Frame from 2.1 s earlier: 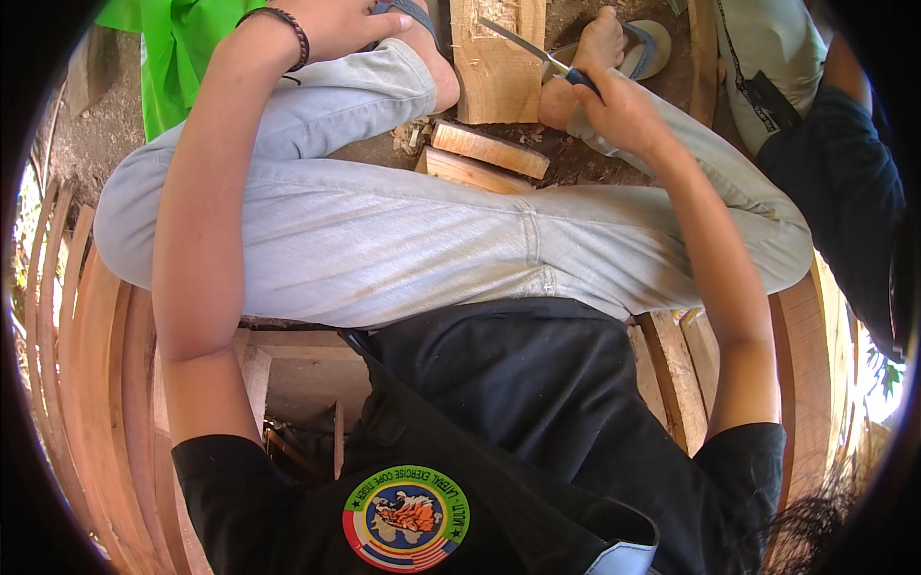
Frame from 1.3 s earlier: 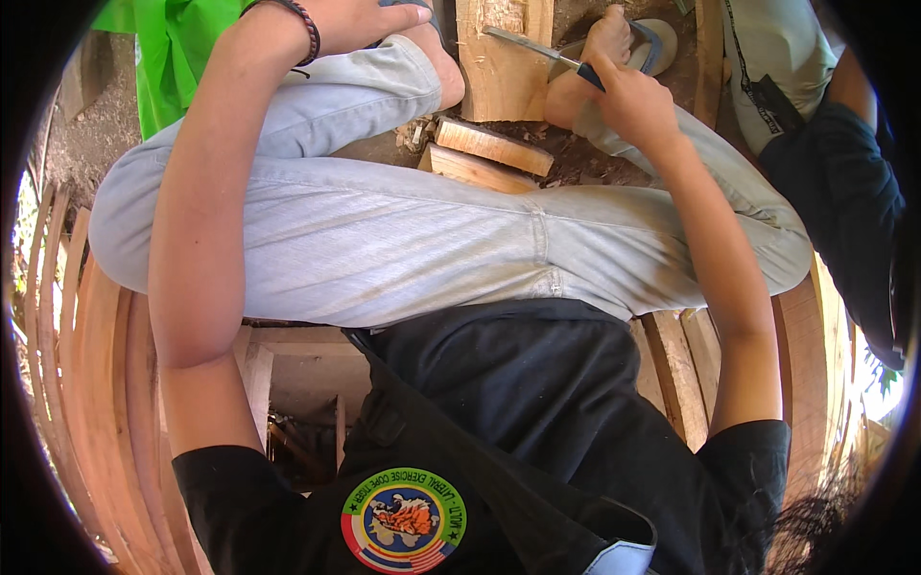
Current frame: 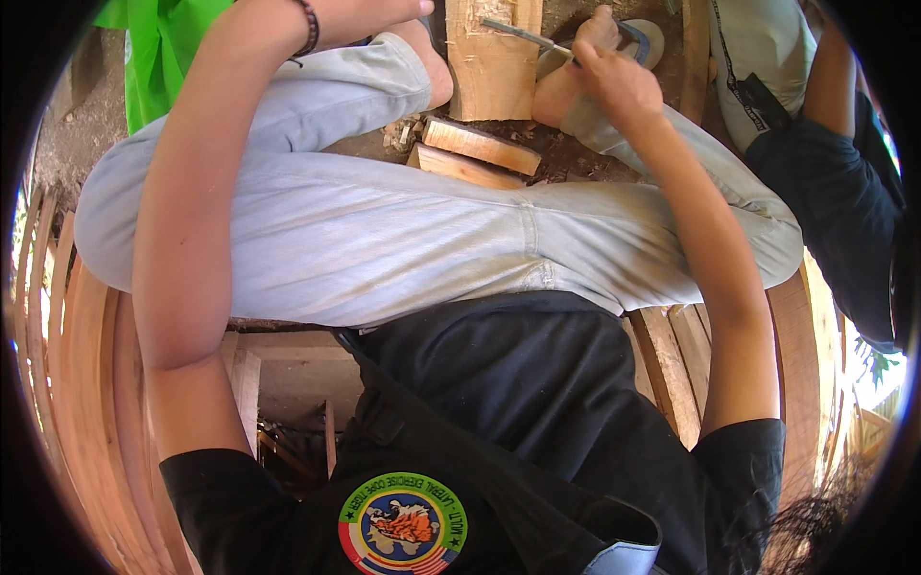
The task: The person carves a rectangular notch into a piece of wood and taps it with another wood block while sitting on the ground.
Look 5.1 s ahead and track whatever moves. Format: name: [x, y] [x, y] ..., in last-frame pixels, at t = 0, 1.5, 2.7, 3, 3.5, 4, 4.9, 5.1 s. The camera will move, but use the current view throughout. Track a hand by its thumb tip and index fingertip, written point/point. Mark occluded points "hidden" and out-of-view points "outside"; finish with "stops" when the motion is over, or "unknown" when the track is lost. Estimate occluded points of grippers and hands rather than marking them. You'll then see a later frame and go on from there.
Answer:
blue-handled chisel: [564, 52] [548, 67] [553, 62] [526, 83] [552, 72] stops
left hand: [410, 9]/outside [418, 7]/outside [434, 14]/[413, 2] [436, 6]/outside [412, 4]/outside [438, 12]/[418, 0] [411, 7]/outside [413, 8]/outside
right hand: [578, 68]/[581, 57] [539, 76]/[565, 81] [551, 76]/[574, 77] [515, 72]/[522, 87] [552, 85]/[558, 69] [539, 82]/[535, 88] [532, 80]/[544, 74] [540, 83]/[551, 76]

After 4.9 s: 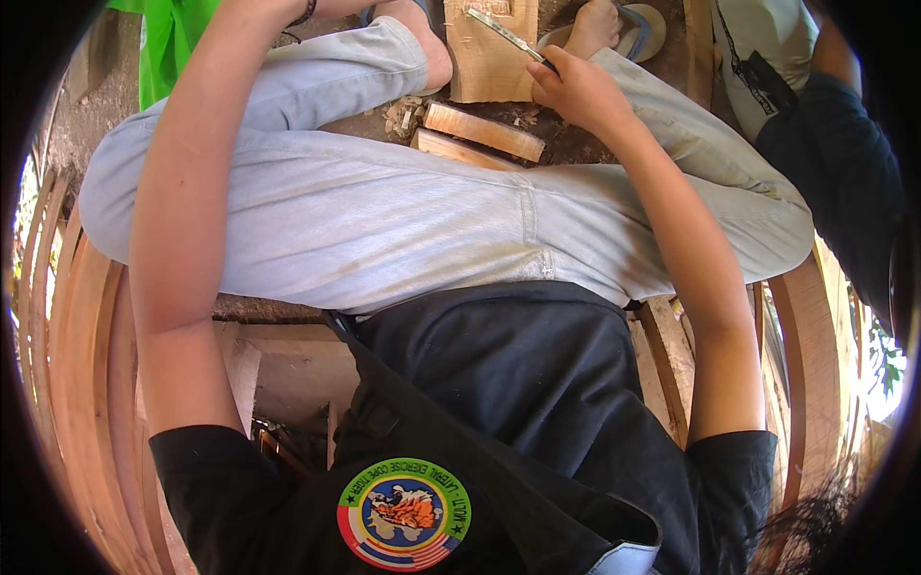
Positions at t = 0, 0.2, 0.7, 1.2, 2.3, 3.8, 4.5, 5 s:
left hand: outside outside outside outside [409, 2]/outside [411, 9]/outside [405, 5]/[387, 0] outside
right hand: [527, 65]/[540, 60] [535, 68]/[547, 62] [528, 65]/[545, 60] [524, 55]/[541, 67] [520, 61]/[539, 82] [536, 31]/[559, 55] [552, 54]/[574, 68] [524, 56]/[536, 83]

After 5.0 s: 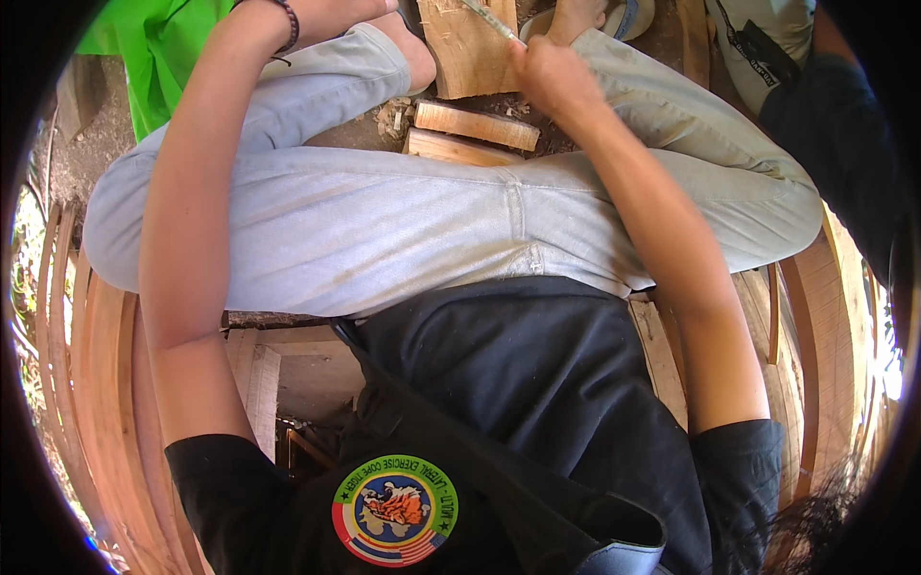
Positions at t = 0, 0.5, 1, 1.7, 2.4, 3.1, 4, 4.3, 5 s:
blue-handled chisel: [514, 40] [528, 49] [522, 28] [521, 10] [523, 32] [538, 36] [524, 36] [520, 46] [494, 54]
left hand: [390, 4]/outside [365, 1]/outside [372, 1]/outside [384, 1]/outside [394, 4]/outside [376, 8]/outside [397, 8]/outside [387, 8]/outside [379, 11]/outside
right hand: [504, 48]/[521, 73] [522, 48]/[532, 55] [526, 42]/[538, 46] [522, 24]/[543, 29] [520, 38]/[540, 49] [533, 41]/[557, 37] [513, 46]/[533, 43] [525, 77]/[538, 71] [487, 65]/[503, 94]

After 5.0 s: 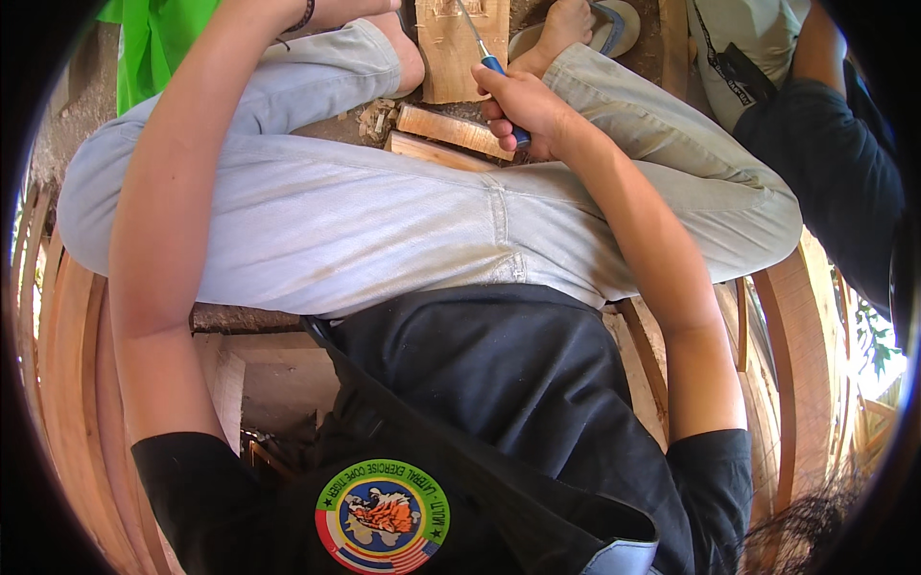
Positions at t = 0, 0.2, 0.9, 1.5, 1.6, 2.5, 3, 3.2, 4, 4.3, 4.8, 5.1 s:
blue-handled chisel: [489, 60] [521, 48] [522, 50] [489, 53] [512, 15] [437, 38] [415, 8] outside [444, 10] [442, 12] [426, 27] [424, 8]
wooden striking block: [452, 129] [452, 129] [452, 129] [452, 129] [452, 129] [452, 129] [452, 129] [452, 129] [427, 144] [419, 138] [420, 138] [428, 145]
left hand: [389, 4]/outside outside outside [366, 1]/outside outside [426, 31]/outside [428, 30]/[444, 1] [424, 8]/outside [461, 35]/[467, 2] [461, 42]/[465, 8] [436, 54]/[444, 24] [432, 34]/outside
right hand: [481, 71]/[493, 100] [516, 66]/[537, 81] [519, 75]/[550, 75] [491, 34]/[480, 69] [523, 3]/[503, 40] [448, 28]/[439, 26] [422, 87]/[436, 86] [458, 132]/[474, 119] [426, 168]/[402, 129] [419, 154]/[392, 116] [410, 156]/[401, 120] [413, 143]/[420, 126]

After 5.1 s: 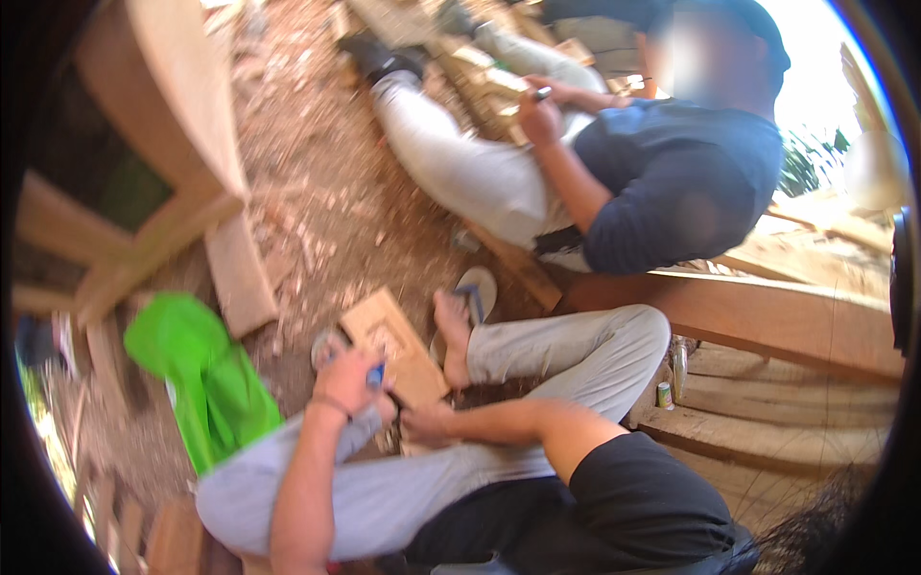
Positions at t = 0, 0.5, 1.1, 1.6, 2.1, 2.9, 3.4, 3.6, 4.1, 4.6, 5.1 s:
blue-handled chisel: [377, 371] [349, 309] [367, 325] [370, 327] [388, 334] [400, 332] [416, 330] [412, 330] [364, 306] [366, 295] [369, 289]
wooden striking block: [423, 436] [421, 413] [421, 384] [422, 380] [428, 359] [396, 399] [409, 392] [504, 421] [465, 372] [499, 343] [480, 352]
left hand: [389, 384]/[382, 360] [381, 310]/[363, 315] [386, 338]/[370, 323] [392, 339]/[375, 323] [406, 344]/[390, 325] [416, 342]/[404, 328] [426, 344]/[412, 332] [424, 343]/[412, 329] [385, 311]/[370, 309] [369, 275]/[353, 282] [381, 295]/[373, 301]
right hand: [415, 435]/[412, 422] [434, 401]/[438, 368] [433, 369]/[444, 338] [435, 361]/[447, 330] [438, 338]/[442, 316] [444, 385]/[441, 353] [448, 375]/[452, 321] [460, 387]/[473, 321] [478, 362]/[482, 322] [500, 323]/[498, 321] [483, 335]/[484, 323]

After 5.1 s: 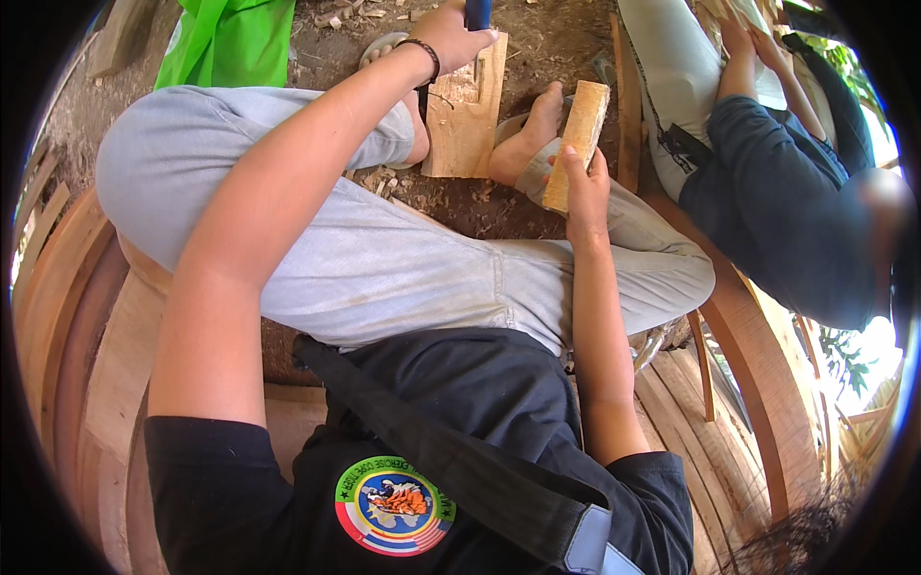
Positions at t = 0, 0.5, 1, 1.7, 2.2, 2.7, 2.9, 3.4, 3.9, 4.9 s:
blue-handled chisel: [478, 26] [477, 29] [481, 32] [509, 48] [506, 60] [479, 48] [484, 56] [479, 70] [488, 65] [509, 56]
wooden striking block: [576, 145] [574, 143] [571, 143] [790, 177] [553, 70] [589, 169] [580, 175] [578, 173] [566, 164] [677, 99]
left hand: [488, 37]/[471, 41] [490, 45]/[477, 36] [496, 47]/[481, 38] [521, 74]/[511, 47] [523, 83]/[521, 50] [490, 55]/[466, 48] [497, 44]/[474, 37] [489, 53]/[467, 48] [497, 53]/[479, 43] [517, 71]/[508, 47]
right hand: [568, 146]/[570, 140] [566, 146]/[569, 138] [561, 147]/[566, 139] [731, 154]/[791, 117] [564, 141]/[617, 88] [576, 198]/[598, 165] [565, 207]/[585, 171] [563, 204]/[583, 169] [552, 196]/[576, 157] [640, 100]/[654, 62]

